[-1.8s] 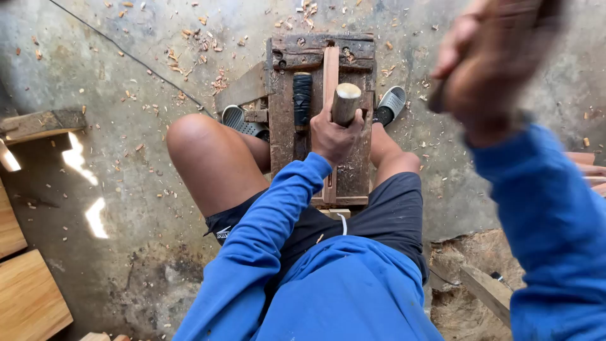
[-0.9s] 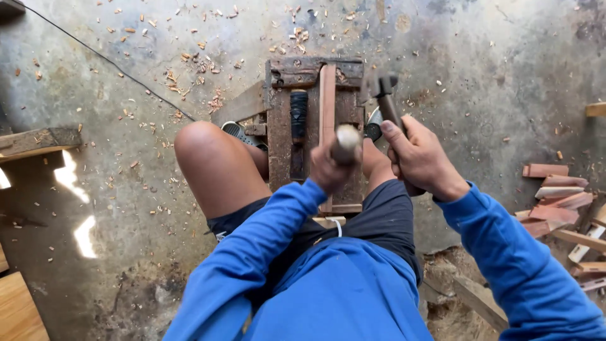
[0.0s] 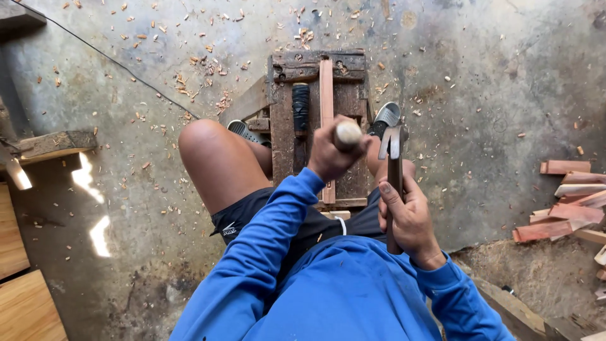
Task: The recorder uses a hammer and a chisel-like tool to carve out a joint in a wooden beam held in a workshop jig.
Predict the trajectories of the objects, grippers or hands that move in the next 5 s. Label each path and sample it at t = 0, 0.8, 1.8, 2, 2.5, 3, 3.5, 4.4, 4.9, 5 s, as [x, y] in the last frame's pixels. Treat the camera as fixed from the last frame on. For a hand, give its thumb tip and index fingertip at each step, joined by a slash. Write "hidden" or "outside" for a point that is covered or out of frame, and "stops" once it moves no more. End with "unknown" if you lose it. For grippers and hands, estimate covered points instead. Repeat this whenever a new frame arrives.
claw hammer: [394, 175] [385, 180] [365, 86] [434, 25] [382, 19] [344, 90] [393, 194] [387, 204] [394, 208] [415, 217]
chisel with plain wooden handle: [345, 140] [331, 123] [331, 117] [332, 104] [330, 99] [325, 102] [332, 243] [315, 160] [338, 166] [347, 169]
left hand: [369, 136]/[358, 130] [360, 123]/[348, 120] [350, 115]/[341, 103] [350, 102]/[342, 97] [345, 98]/[339, 95] [342, 98]/[337, 95] [361, 248]/[352, 238] [345, 152]/[331, 151] [364, 162]/[350, 154] [369, 163]/[356, 153]
right hand: [385, 185]/[381, 185] [372, 198]/[373, 190] [364, 116]/[381, 110] [395, 40]/[398, 19] [364, 45]/[364, 50] [349, 99]/[356, 96] [385, 198]/[384, 208] [376, 212]/[377, 221] [384, 220]/[382, 224] [405, 235]/[398, 229]

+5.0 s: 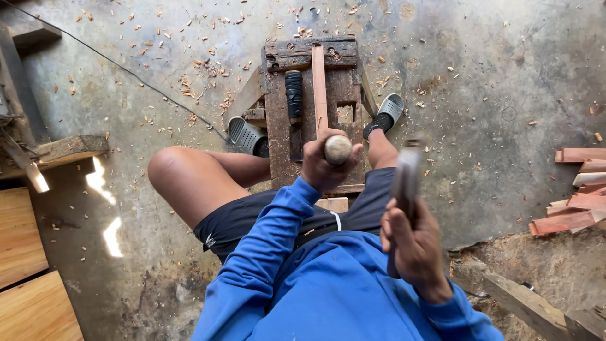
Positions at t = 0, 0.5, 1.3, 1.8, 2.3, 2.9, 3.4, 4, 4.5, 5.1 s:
claw hammer: [405, 194] [406, 177] [416, 204] [404, 173] [393, 173] [376, 206] [378, 311] [345, 232] [349, 253] [359, 220]
chisel with plain wooden handle: [336, 152] [329, 113] [295, 149] [289, 162] [317, 164] [331, 193] [328, 202] [330, 201] [332, 200] [315, 80]
left hand: [358, 145]/[345, 136] [353, 110]/[343, 105] [339, 183]/[338, 184] [314, 146]/[298, 146] [329, 172]/[304, 157] [349, 194]/[337, 177] [353, 207]/[340, 195] [352, 205]/[342, 193] [352, 204]/[343, 193] [342, 84]/[328, 68]
right hand: [394, 212]/[389, 209] [396, 206]/[403, 190] [403, 223]/[394, 224] [396, 182]/[390, 191] [383, 180]/[379, 189] [371, 230]/[369, 234] [353, 279]/[369, 266] [356, 244]/[359, 235] [352, 259]/[360, 248] [353, 236]/[368, 230]

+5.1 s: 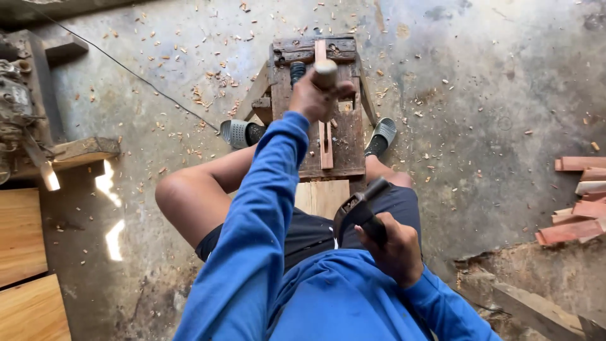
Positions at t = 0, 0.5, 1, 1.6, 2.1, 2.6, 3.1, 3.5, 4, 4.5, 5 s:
claw hammer: [365, 213] [366, 257] [368, 313] [347, 220] [376, 207] [386, 195] [375, 177] [373, 169] [349, 119] [370, 135] [356, 155]
chisel with plain wooden handle: [324, 85] [337, 198] [335, 194] [333, 180] [322, 73] [311, 91] [313, 99] [318, 101] [325, 117] [327, 143] [323, 92]
left hand: [349, 88]/[336, 74] [355, 209]/[348, 192] [354, 201]/[345, 187] [341, 192]/[343, 183] [348, 70]/[331, 59] [333, 89]/[323, 87] [337, 93]/[328, 91] [338, 94]/[329, 94] [350, 118]/[336, 107] [345, 142]/[337, 130] [343, 78]/[335, 79]
right hand: [359, 230]/[373, 223] [355, 257]/[369, 248] [357, 277]/[376, 262] [359, 230]/[364, 227] [365, 222]/[381, 223] [372, 210]/[381, 213] [361, 192]/[369, 197] [360, 186]/[370, 188] [355, 143]/[366, 131] [363, 154]/[374, 153] [334, 155]/[344, 167]

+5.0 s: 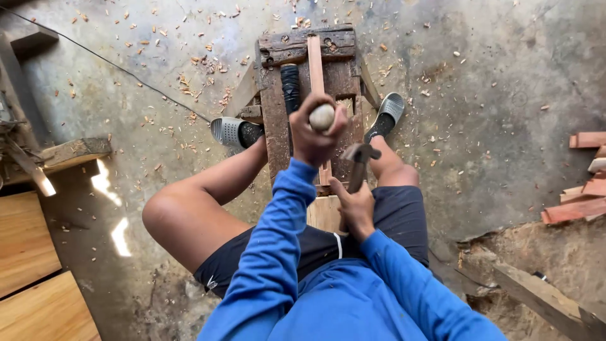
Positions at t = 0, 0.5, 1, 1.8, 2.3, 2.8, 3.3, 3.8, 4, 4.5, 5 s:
claw hammer: [357, 175] [347, 162] [355, 176] [355, 175] [353, 160] [353, 175] [355, 181] [355, 184] [368, 179] [380, 167] [375, 163]
chisel with plain wooden handle: [321, 123] [318, 107] [303, 168] [302, 106] [330, 40] [332, 80] [310, 110] [307, 122] [307, 76] [343, 96] [338, 87]
left hand: [344, 106]/[335, 108] [330, 60]/[329, 71] [328, 173]/[326, 150] [324, 81]/[310, 82] [342, 65]/[327, 61] [344, 85]/[330, 84] [321, 76]/[310, 80] [307, 76]/[298, 77] [331, 77]/[317, 61] [343, 151]/[355, 142] [294, 106]/[271, 98]
right hand: [334, 178]/[344, 186] [322, 170]/[338, 178] [335, 171]/[339, 179] [337, 171]/[342, 184] [336, 159]/[338, 170] [336, 171]/[338, 181] [338, 179]/[340, 190] [339, 182]/[341, 191] [350, 180]/[352, 191] [364, 168]/[367, 178] [361, 158]/[362, 168]

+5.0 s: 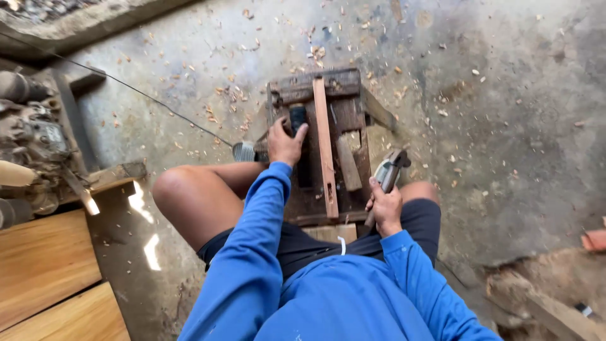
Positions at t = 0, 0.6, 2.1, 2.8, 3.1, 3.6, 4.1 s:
claw hammer: [386, 182] [410, 203] [401, 209] [412, 198] [359, 181] [357, 188] [362, 189]
wide chisel with black wrapped handle: [300, 133] [286, 141] [351, 155] [347, 160] [341, 149] [333, 133] [325, 118]
left hand: [305, 125]/[282, 118] [278, 121]/[284, 110] [375, 163]/[365, 148] [368, 162]/[362, 151] [359, 169]/[357, 151] [352, 177]/[350, 157] [345, 118]/[340, 112]
right hand: [372, 176]/[373, 186] [393, 196]/[394, 204] [376, 216]/[383, 223] [392, 223]/[396, 203] [357, 213]/[378, 201] [354, 218]/[377, 207] [357, 221]/[372, 212]

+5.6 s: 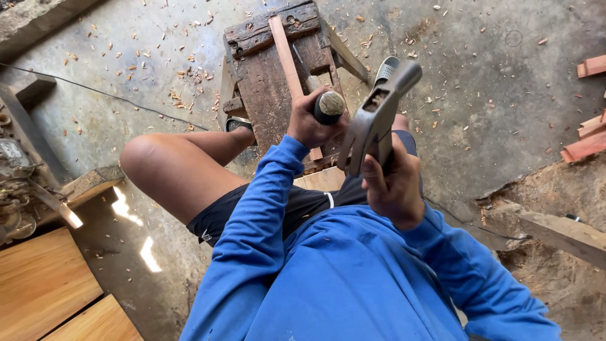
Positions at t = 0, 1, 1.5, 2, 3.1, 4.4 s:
claw hammer: [379, 123] [356, 125] [342, 132] [342, 137] [393, 138] [339, 154]
wide chisel with black wrapped handle: [327, 112] [312, 114] [316, 120] [313, 126] [267, 110] [292, 145]
left hand: [346, 115]/[339, 102] [329, 114]/[327, 109] [340, 128]/[331, 111] [334, 133]/[325, 115] [286, 95]/[259, 86] [309, 131]/[301, 128]
right hand: [359, 154]/[363, 150] [353, 153]/[349, 154] [345, 154]/[350, 156] [339, 167]/[347, 150] [392, 157]/[384, 168] [335, 185]/[348, 158]

